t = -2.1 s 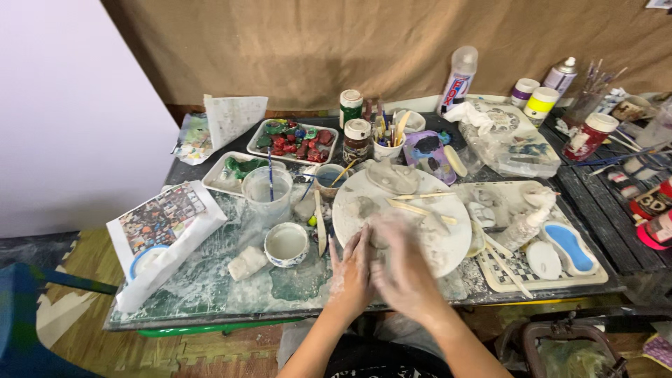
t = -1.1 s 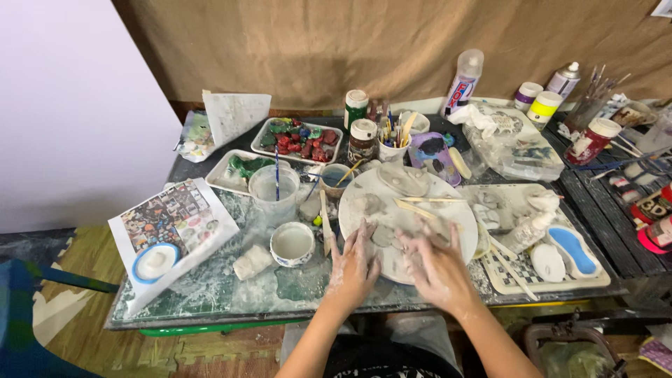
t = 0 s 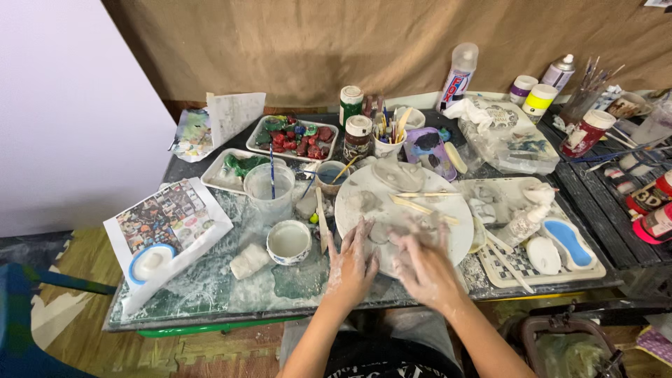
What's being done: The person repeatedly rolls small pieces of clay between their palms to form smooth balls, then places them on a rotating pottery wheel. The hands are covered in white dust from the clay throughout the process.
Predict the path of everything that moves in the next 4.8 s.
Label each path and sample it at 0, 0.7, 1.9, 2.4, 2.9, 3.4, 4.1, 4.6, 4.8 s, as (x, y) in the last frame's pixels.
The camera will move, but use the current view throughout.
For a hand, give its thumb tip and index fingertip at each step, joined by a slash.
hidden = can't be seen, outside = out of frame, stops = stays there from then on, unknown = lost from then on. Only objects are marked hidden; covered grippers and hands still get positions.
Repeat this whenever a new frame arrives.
small grey clay lump: hidden (363, 244) (437, 239) (446, 248) (415, 240) (419, 244) (334, 242) (280, 240) (307, 242)
left hand: (376, 261)/(362, 220) (371, 252)/(362, 215) (436, 239)/(424, 237) (441, 237)/(440, 249) (411, 228)/(413, 238) (421, 249)/(417, 250) (205, 277)/(227, 257) (221, 252)/(232, 229) (277, 220)/(292, 202)
right hand: (401, 262)/(401, 247) (456, 253)/(468, 228) (458, 236)/(451, 226) (465, 236)/(449, 237) (446, 240)/(446, 215) (435, 230)/(408, 234) (292, 245)/(282, 227) (295, 242)/(290, 233) (300, 243)/(306, 235)

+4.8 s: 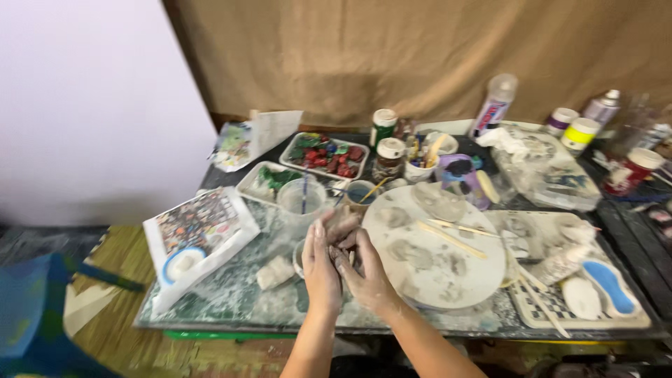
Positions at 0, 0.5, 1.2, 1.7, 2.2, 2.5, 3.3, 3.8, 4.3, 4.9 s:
small grey clay lump: (343, 253) (390, 258) (462, 266) (451, 265) (441, 263) (434, 264) hidden hidden hidden (458, 283)
left hand: (318, 228)/(333, 212) (388, 255)/(402, 220) (449, 252)/(439, 221) (432, 229)/(445, 203) (483, 264)/(488, 244) (425, 232)/(436, 220) (457, 250)/(430, 223) (444, 247)/(449, 231) (473, 258)/(471, 221) (457, 256)/(440, 222)
right hand: (336, 253)/(342, 246) (414, 250)/(413, 212) (507, 228)/(491, 256) (451, 276)/(452, 226) (511, 242)/(486, 213) (494, 238)/(467, 217) (463, 245)/(506, 217) (463, 245)/(501, 212) (498, 244)/(457, 221) (482, 254)/(481, 236)

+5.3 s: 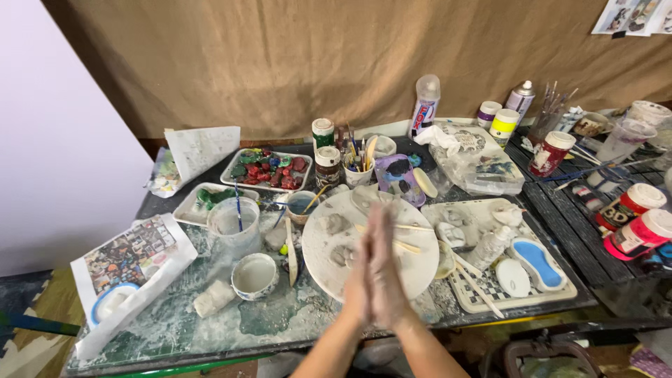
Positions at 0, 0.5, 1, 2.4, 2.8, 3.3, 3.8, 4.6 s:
left hand: (359, 246)/(375, 223) (370, 250)/(380, 235) (353, 254)/(363, 218) (344, 246)/(345, 221) (345, 248)/(361, 224) (343, 273)/(333, 224) (390, 253)/(373, 223) (382, 266)/(336, 238)
right hand: (376, 266)/(376, 219) (364, 256)/(365, 208) (349, 264)/(341, 217) (410, 234)/(405, 218) (358, 258)/(368, 221) (378, 248)/(359, 225) (410, 247)/(410, 214) (407, 251)/(376, 250)

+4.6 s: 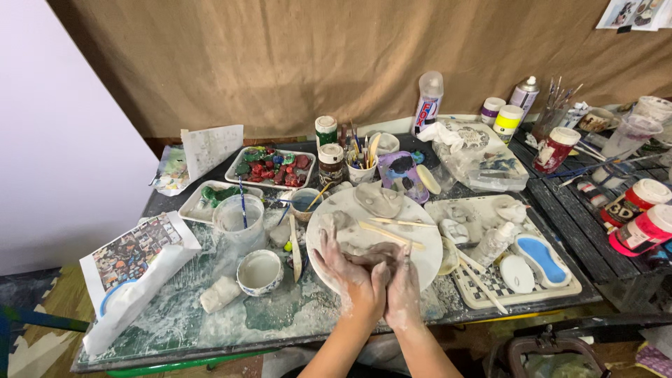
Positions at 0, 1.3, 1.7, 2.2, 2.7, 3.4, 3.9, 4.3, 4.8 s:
small grey clay lump: (378, 260) hidden (384, 276) hidden hidden hidden hidden hidden hidden
left hand: (382, 264)/(336, 237) (399, 263)/(386, 224) (353, 249)/(375, 225) (360, 248)/(381, 232) (317, 243)/(354, 224) (335, 280)/(340, 234) (350, 260)/(360, 221) (314, 251)/(341, 218) (328, 288)/(330, 242)
right hand: (407, 249)/(376, 249) (404, 255)/(402, 226) (408, 247)/(414, 198) (371, 255)/(377, 205) (344, 263)/(350, 221) (329, 328)/(323, 253) (342, 298)/(343, 248) (341, 280)/(362, 235) (307, 319)/(294, 281)

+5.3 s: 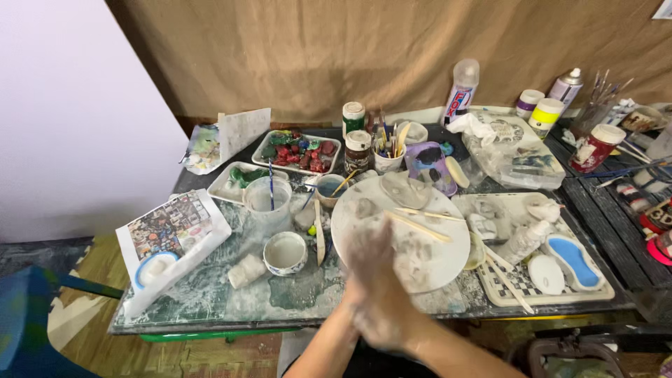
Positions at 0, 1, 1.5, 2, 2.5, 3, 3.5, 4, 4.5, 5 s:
left hand: (360, 249)/(378, 223) (467, 247)/(479, 235) (424, 232)/(442, 214) (413, 245)/(434, 236) (388, 244)/(413, 227) (371, 222)/(411, 202) (411, 255)/(430, 251) (393, 220)/(417, 209) (403, 245)/(423, 239) (349, 235)/(388, 206)
right hand: (356, 307)/(360, 250) (472, 251)/(494, 214) (445, 273)/(458, 234) (419, 241)/(426, 195) (381, 271)/(374, 226) (406, 258)/(421, 219) (399, 259)/(408, 195) (368, 266)/(384, 211) (395, 254)/(404, 201) (397, 282)/(407, 214)

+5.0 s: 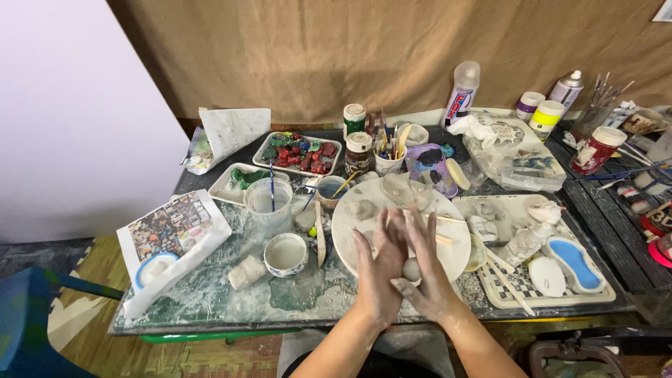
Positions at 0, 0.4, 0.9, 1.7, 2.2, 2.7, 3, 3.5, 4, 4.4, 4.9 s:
small grey clay lump: (412, 270) (426, 284) hidden hidden hidden hidden hidden hidden hidden hidden hidden
left hand: (351, 234)/(390, 205) (414, 242)/(432, 220) (408, 245)/(423, 230) (370, 228)/(388, 205) (388, 243)/(411, 239) (396, 245)/(411, 222) (372, 237)/(393, 203) (355, 244)/(393, 234) (347, 251)/(371, 214) (317, 246)/(356, 210) (369, 260)/(396, 240)
right hand: (398, 280)/(409, 213) (441, 240)/(464, 194) (405, 263)/(411, 213) (400, 263)/(407, 220) (400, 307)/(404, 235) (413, 272)/(428, 212) (409, 279)/(438, 237) (363, 306)/(356, 242) (346, 307)/(350, 252) (352, 309)/(347, 267) (395, 274)/(396, 212)

